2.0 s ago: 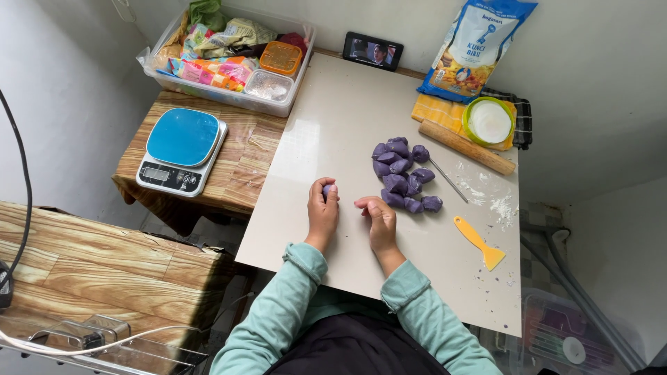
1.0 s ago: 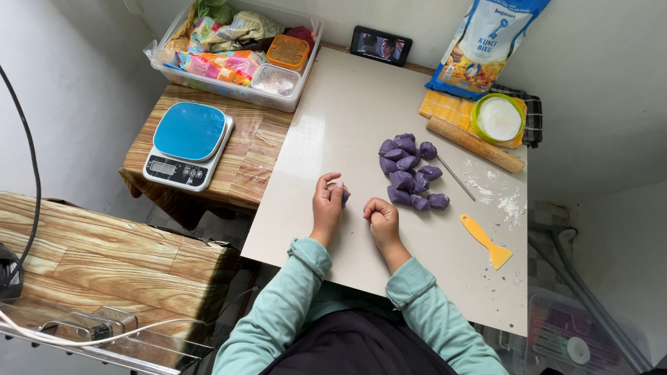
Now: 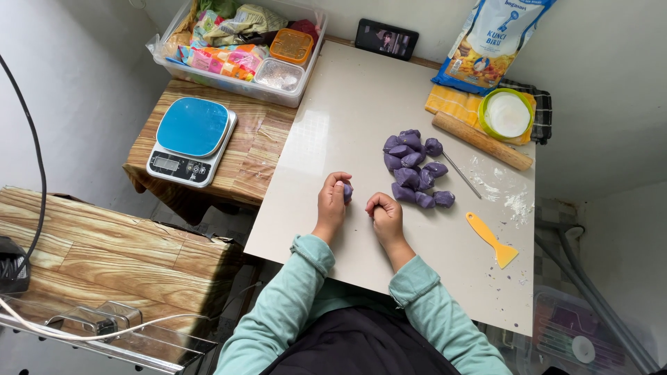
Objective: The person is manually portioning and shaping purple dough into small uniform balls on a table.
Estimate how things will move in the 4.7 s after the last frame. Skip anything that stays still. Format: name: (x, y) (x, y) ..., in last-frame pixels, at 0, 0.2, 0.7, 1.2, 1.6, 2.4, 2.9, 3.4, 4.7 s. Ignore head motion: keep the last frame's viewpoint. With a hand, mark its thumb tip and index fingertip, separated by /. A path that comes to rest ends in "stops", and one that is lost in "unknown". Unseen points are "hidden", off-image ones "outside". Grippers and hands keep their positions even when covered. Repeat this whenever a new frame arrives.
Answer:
purple dough ball: (347, 192) (346, 191) (348, 196) (354, 196) (370, 204) hidden hidden hidden hidden
left hand: (338, 183)/(350, 179) (337, 183)/(345, 172) (343, 178)/(353, 193) (346, 180)/(359, 190) (339, 186)/(346, 166) (304, 177)/(320, 174) (316, 175)/(329, 175) (320, 176)/(331, 177) (326, 177)/(335, 179)
right hand: (375, 207)/(366, 210) (375, 208)/(366, 210) (375, 202)/(365, 205) (350, 209)/(357, 188) (379, 198)/(371, 195) (332, 213)/(340, 212) (354, 185)/(365, 190) (349, 221)/(362, 225) (339, 206)/(345, 205)

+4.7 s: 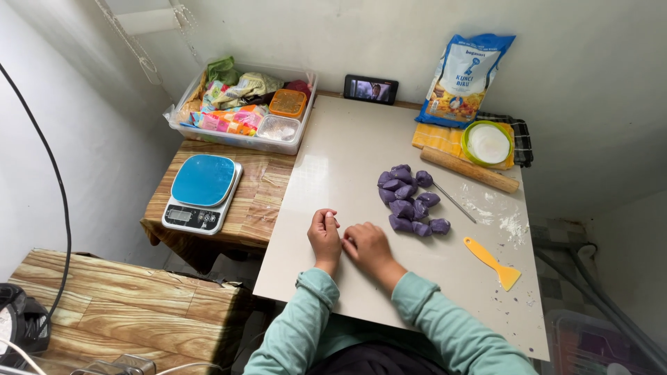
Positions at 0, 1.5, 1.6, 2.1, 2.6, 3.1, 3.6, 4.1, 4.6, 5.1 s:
purple dough piece: (386, 195) (386, 195) (386, 195) (386, 196) (384, 201) (385, 210) (378, 232) (376, 230) (374, 228) (376, 248)
left hand: (327, 214)/(335, 215) (349, 154)/(340, 134) (357, 158)/(346, 141) (394, 197)/(384, 187) (392, 205)/(379, 192) (386, 220)/(387, 201) (374, 226)/(383, 225) (368, 214)/(376, 236) (386, 227)/(380, 222) (367, 218)/(371, 243)
right hand: (341, 241)/(347, 239) (397, 225)/(396, 222) (397, 225)/(395, 222) (397, 229)/(395, 225) (398, 230)/(397, 226) (396, 232)/(395, 227) (379, 240)/(381, 235) (378, 242)/(378, 243) (378, 242)/(384, 239) (369, 254)/(377, 258)

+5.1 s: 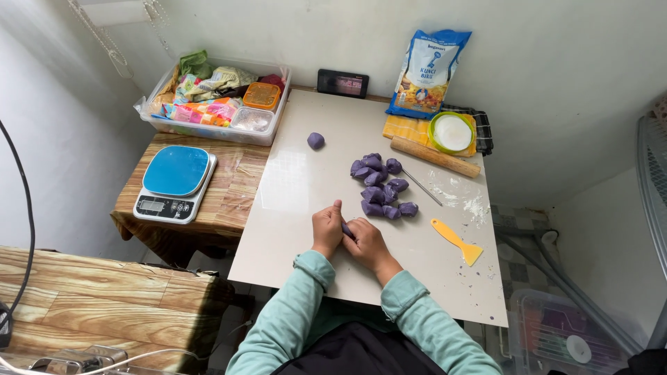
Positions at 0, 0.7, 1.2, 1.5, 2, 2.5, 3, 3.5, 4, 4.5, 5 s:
purple dough piece: (347, 229) (350, 216) (345, 218) (340, 217) (340, 221) (340, 225) (340, 228) (342, 230) (344, 232) (346, 234) (329, 229)
left hand: (338, 200)/(342, 224) (341, 201)/(343, 208) (332, 200)/(343, 218) (330, 200)/(349, 218) (303, 201)/(339, 210) (284, 201)/(314, 206) (299, 198)/(318, 208) (293, 200)/(312, 207) (296, 197)/(313, 205) (293, 199)/(311, 207) (291, 199)/(309, 206)
right hand: (340, 233)/(348, 238) (346, 226)/(353, 222) (341, 230)/(355, 216) (337, 247)/(342, 205) (347, 245)/(362, 257) (318, 200)/(323, 192) (324, 234)/(341, 224) (327, 246)/(336, 241) (305, 193)/(319, 195) (332, 234)/(346, 233) (322, 231)/(331, 221)

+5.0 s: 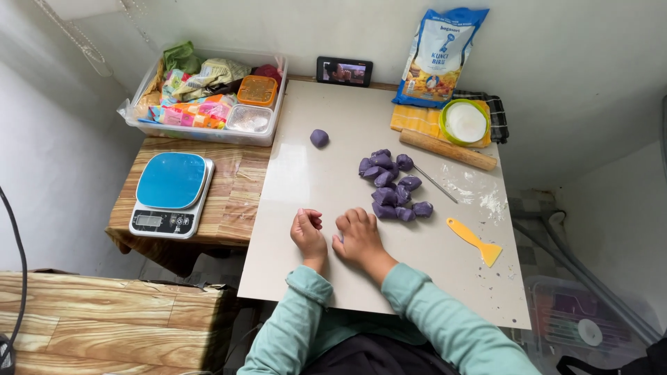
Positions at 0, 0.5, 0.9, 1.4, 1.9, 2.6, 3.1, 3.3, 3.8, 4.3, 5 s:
purple dough piece: (341, 239) hidden hidden hidden (348, 234) (361, 242) (372, 235) (375, 236) (375, 235) (385, 242) (399, 270)
left hand: (299, 211)/(319, 217) (311, 213)/(327, 222) (310, 212)/(327, 222) (317, 208)/(332, 218) (339, 229)/(338, 225) (357, 239)/(352, 241) (360, 229)/(368, 225) (366, 233)/(372, 227) (365, 240)/(373, 226) (371, 235)/(377, 234) (337, 229)/(341, 219)
right hand: (334, 240)/(342, 229) (326, 228)/(328, 212) (341, 273)/(342, 257) (331, 216)/(332, 195) (371, 199)/(356, 200) (360, 249)/(358, 233) (376, 236)/(376, 222) (388, 229)/(376, 224) (388, 228)/(378, 226) (379, 236)/(382, 231) (376, 260)/(391, 275)

